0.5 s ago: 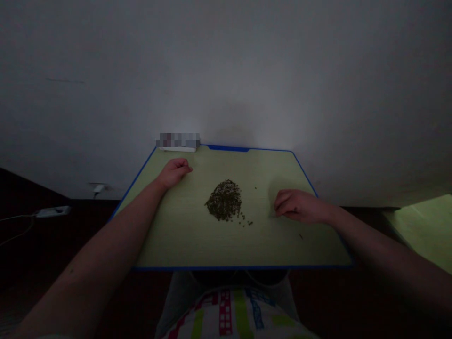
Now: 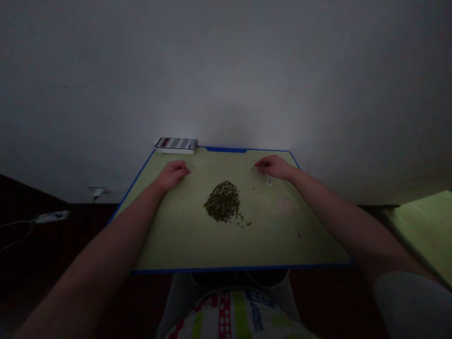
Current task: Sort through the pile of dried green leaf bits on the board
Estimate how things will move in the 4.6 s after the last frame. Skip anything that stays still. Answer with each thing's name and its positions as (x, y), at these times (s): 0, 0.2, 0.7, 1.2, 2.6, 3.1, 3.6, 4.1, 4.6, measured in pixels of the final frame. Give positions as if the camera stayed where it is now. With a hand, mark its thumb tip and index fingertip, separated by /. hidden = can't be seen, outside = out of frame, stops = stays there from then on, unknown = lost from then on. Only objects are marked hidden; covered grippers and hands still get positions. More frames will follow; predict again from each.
clear plastic protractor: (263, 175) (255, 178) (255, 192) (265, 207) (246, 222) (247, 235) (229, 252) (225, 219) (218, 244)
right hand: (259, 170)/(254, 167) (254, 175)/(250, 174) (259, 193)/(254, 191) (270, 208)/(265, 205) (253, 217)/(242, 216) (250, 226)/(241, 222) (236, 245)/(226, 243) (226, 217)/(215, 216) (223, 236)/(210, 236)

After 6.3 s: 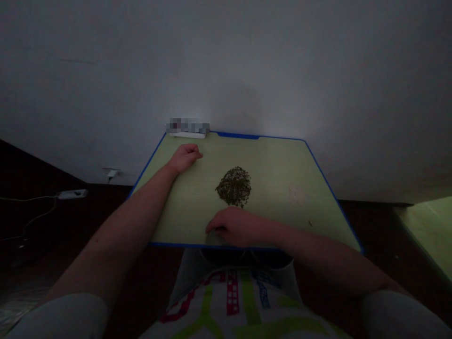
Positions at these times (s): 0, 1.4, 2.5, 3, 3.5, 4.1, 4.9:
clear plastic protractor: (215, 238) (261, 199) (256, 196) (253, 197) (250, 200) (245, 203) (234, 228)
right hand: (218, 233)/(206, 235) (269, 200)/(261, 192) (262, 198)/(253, 191) (260, 200)/(250, 192) (257, 202)/(247, 194) (252, 204)/(242, 196) (244, 228)/(233, 219)

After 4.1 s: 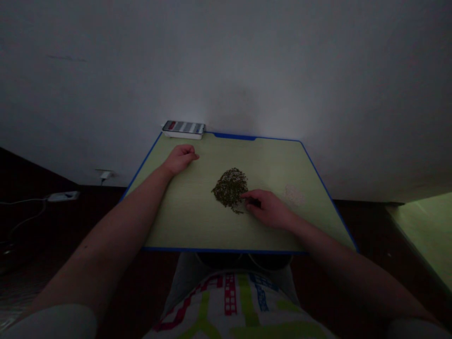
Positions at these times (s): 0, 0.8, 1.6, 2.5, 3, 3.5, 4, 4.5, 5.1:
clear plastic protractor: (242, 204) (231, 230) (224, 244) (207, 246) (236, 222) (266, 191) (254, 155) (258, 170) (254, 180)
right hand: (249, 205)/(239, 198) (241, 231)/(230, 222) (233, 248)/(221, 240) (214, 242)/(197, 245) (245, 227)/(238, 216) (274, 197)/(272, 190) (259, 159)/(257, 154) (264, 171)/(258, 170) (257, 179)/(251, 179)

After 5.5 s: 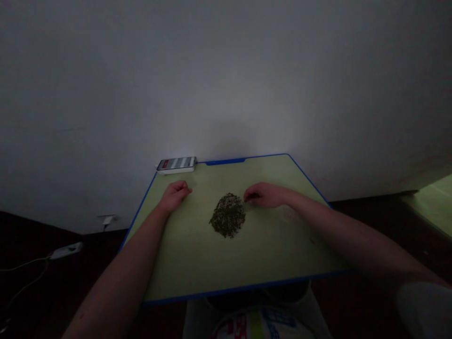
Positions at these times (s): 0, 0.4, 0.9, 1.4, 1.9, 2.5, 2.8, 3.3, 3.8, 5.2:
clear plastic protractor: (249, 204) (250, 208) (261, 217) (253, 204) (248, 214) (251, 213) (251, 219) (258, 226) (257, 227) (262, 222)
right hand: (251, 202)/(245, 204) (256, 205)/(249, 206) (265, 214)/(259, 220) (257, 201)/(252, 204) (253, 210)/(246, 212) (254, 211)/(247, 211) (259, 216)/(252, 216) (266, 225)/(260, 222) (264, 225)/(259, 220) (269, 225)/(264, 220)

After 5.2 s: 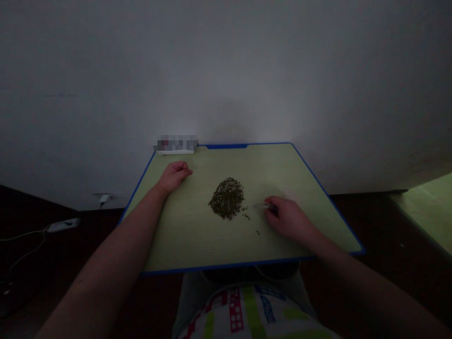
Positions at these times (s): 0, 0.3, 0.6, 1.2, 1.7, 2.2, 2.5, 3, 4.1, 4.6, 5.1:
clear plastic protractor: (261, 207) (261, 209) (261, 202) (303, 181) (258, 200) (250, 204) (250, 205) (248, 207) (241, 234) (265, 240) (240, 239)
right hand: (267, 210)/(263, 205) (265, 211)/(260, 207) (267, 205)/(264, 201) (306, 187)/(305, 183) (267, 202)/(259, 198) (259, 204)/(250, 200) (258, 204)/(250, 200) (256, 205)/(247, 202) (246, 230)/(239, 220) (269, 241)/(262, 228) (242, 235)/(239, 223)

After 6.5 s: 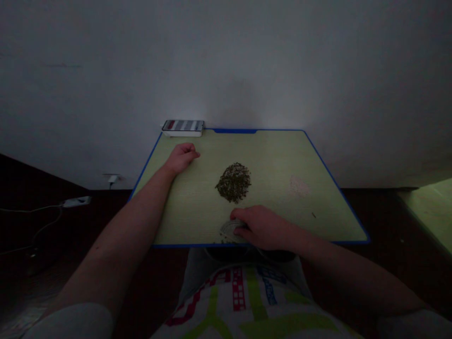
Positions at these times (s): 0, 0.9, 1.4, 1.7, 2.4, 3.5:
clear plastic protractor: (231, 231) (219, 233) (222, 235) (224, 238) (251, 220) (252, 199)
right hand: (238, 230)/(234, 223) (226, 228)/(219, 226) (230, 230)/(224, 226) (234, 235)/(229, 234) (264, 227)/(254, 225) (262, 203)/(253, 202)

